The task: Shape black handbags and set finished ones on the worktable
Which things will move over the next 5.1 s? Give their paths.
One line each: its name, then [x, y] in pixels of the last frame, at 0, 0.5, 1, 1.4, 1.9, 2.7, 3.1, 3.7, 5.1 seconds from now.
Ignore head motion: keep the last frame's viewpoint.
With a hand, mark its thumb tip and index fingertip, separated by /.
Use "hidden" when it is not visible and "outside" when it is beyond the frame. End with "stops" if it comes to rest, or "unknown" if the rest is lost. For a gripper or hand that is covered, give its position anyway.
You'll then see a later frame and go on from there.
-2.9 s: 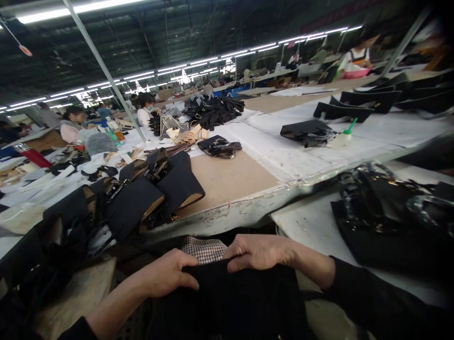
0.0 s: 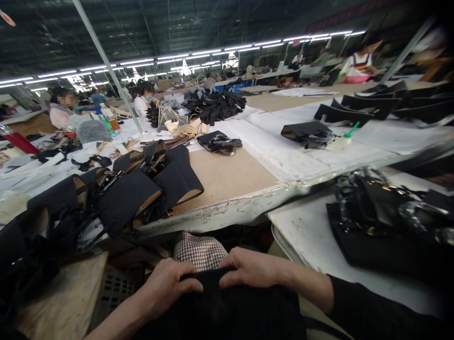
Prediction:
black handbag with plastic-wrapped handle: [231, 308] [230, 316] [237, 317] [239, 318] [245, 319] [207, 321] [202, 310] [212, 265] [185, 318]
left hand: [203, 284]/[191, 291] [207, 291]/[198, 291] [215, 275]/[210, 284] [215, 278]/[213, 280] [214, 282]/[205, 287] [184, 316]/[195, 275] [152, 322]/[158, 335] [51, 281]/[46, 246] unknown
right hand: [223, 288]/[226, 290] [225, 293]/[223, 290] [227, 294]/[218, 290] [227, 283]/[231, 294] [268, 298]/[288, 309] [198, 294]/[182, 278] [192, 281]/[174, 272] [214, 205]/[207, 209] [186, 285]/[178, 273]

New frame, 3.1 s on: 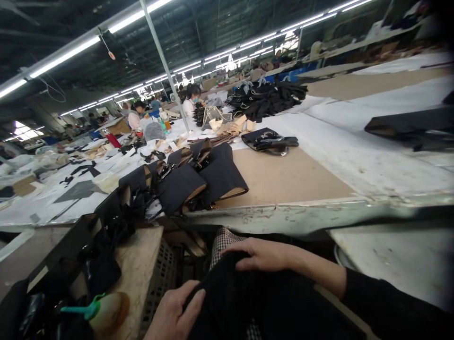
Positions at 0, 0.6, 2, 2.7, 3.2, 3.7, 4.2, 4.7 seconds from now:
black handbag with plastic-wrapped handle: [248, 300] [264, 262] [233, 299] [211, 283] [209, 284] [215, 281] [217, 281] [221, 281]
left hand: [205, 291]/[207, 304] [157, 232]/[150, 209] unknown
right hand: [239, 271]/[221, 258] [270, 205]/[260, 208] [234, 273]/[226, 260] [212, 249]/[217, 251] [215, 247]/[221, 252] [217, 246]/[223, 252] [218, 248]/[224, 254] [222, 255]/[226, 257]

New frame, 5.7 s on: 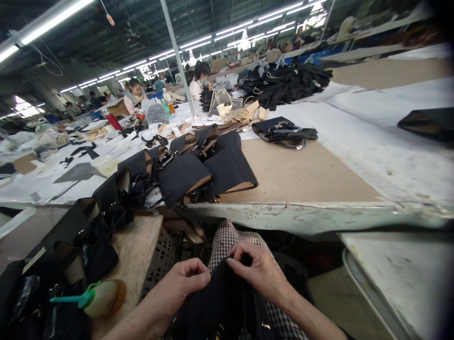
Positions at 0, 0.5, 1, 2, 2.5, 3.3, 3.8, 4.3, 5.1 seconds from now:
black handbag with plastic-wrapped handle: [223, 306] [235, 314] [223, 310] [224, 297] [231, 294] [252, 306] [293, 335] [292, 328] outside
left hand: [215, 276]/[208, 282] [230, 265]/[217, 276] [202, 313]/[208, 296] [219, 267]/[221, 273] [236, 266]/[231, 259] [238, 268]/[235, 268] [260, 313]/[270, 282] [264, 292]/[266, 299] [271, 300]/[271, 295]
right hand: [231, 259]/[238, 265] [230, 266]/[239, 273] [231, 262]/[239, 268] [231, 260]/[238, 266] [236, 258]/[242, 263] [309, 336]/[297, 272] [344, 337]/[316, 314] [319, 310]/[312, 313] [287, 310]/[290, 313]

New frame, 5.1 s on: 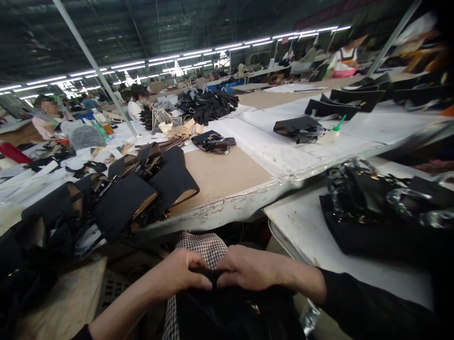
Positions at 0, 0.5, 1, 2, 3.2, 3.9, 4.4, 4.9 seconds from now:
black handbag with plastic-wrapped handle: [234, 312] [229, 308] [230, 312] [244, 312] [228, 289] [245, 302] [244, 307] [225, 304]
left hand: [209, 286]/[211, 282] [199, 278]/[192, 290] [199, 287]/[202, 288] [209, 281]/[192, 290] [198, 257]/[196, 264] [270, 291]/[266, 280] [250, 277]/[252, 289] [197, 272]/[199, 250]
right hand: [220, 287]/[224, 287] [215, 288]/[204, 274] [203, 285]/[204, 287] [273, 281]/[279, 303] [253, 286]/[257, 293] [272, 295]/[261, 297] [271, 304]/[264, 314] [265, 327]/[238, 276]

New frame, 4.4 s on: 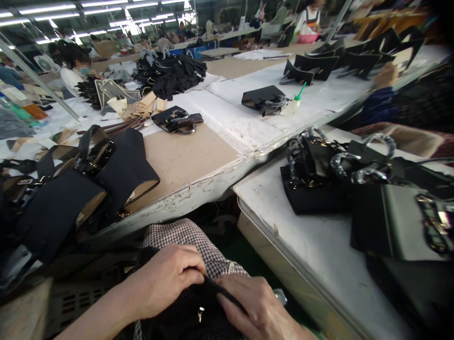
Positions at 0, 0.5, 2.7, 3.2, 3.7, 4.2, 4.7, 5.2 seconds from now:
black handbag with plastic-wrapped handle: [195, 310] [175, 313] outside outside outside outside outside outside
left hand: [204, 273]/[205, 286] [146, 282]/[154, 252] unknown
right hand: [224, 297]/[218, 307] [211, 332]/[188, 280] outside outside/[90, 335] [87, 338]/[96, 329] [89, 338]/[97, 327] [88, 335]/[83, 332] [101, 320]/[89, 339]

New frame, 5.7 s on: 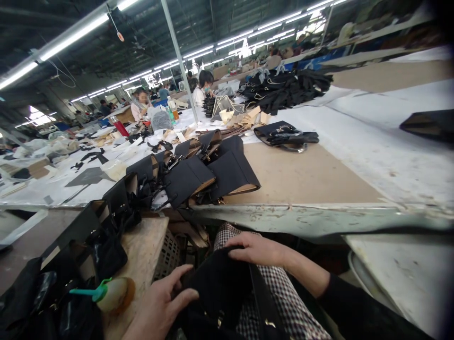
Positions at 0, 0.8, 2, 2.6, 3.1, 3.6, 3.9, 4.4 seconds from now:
black handbag with plastic-wrapped handle: [223, 295] [230, 311] [234, 309] [249, 311] [300, 337] [308, 329] [308, 321] [306, 317]
left hand: [193, 287]/[194, 270] [205, 295]/[210, 297] [228, 263]/[226, 273] [251, 285]/[243, 250] [261, 274]/[262, 276] [287, 272]/[288, 275] [282, 259]/[282, 267] [284, 261]/[285, 260]
right hand: [232, 257]/[225, 260] [234, 264]/[235, 274] [235, 264]/[229, 264] outside/[280, 286] outside/[331, 309] [366, 326]/[326, 302] stops

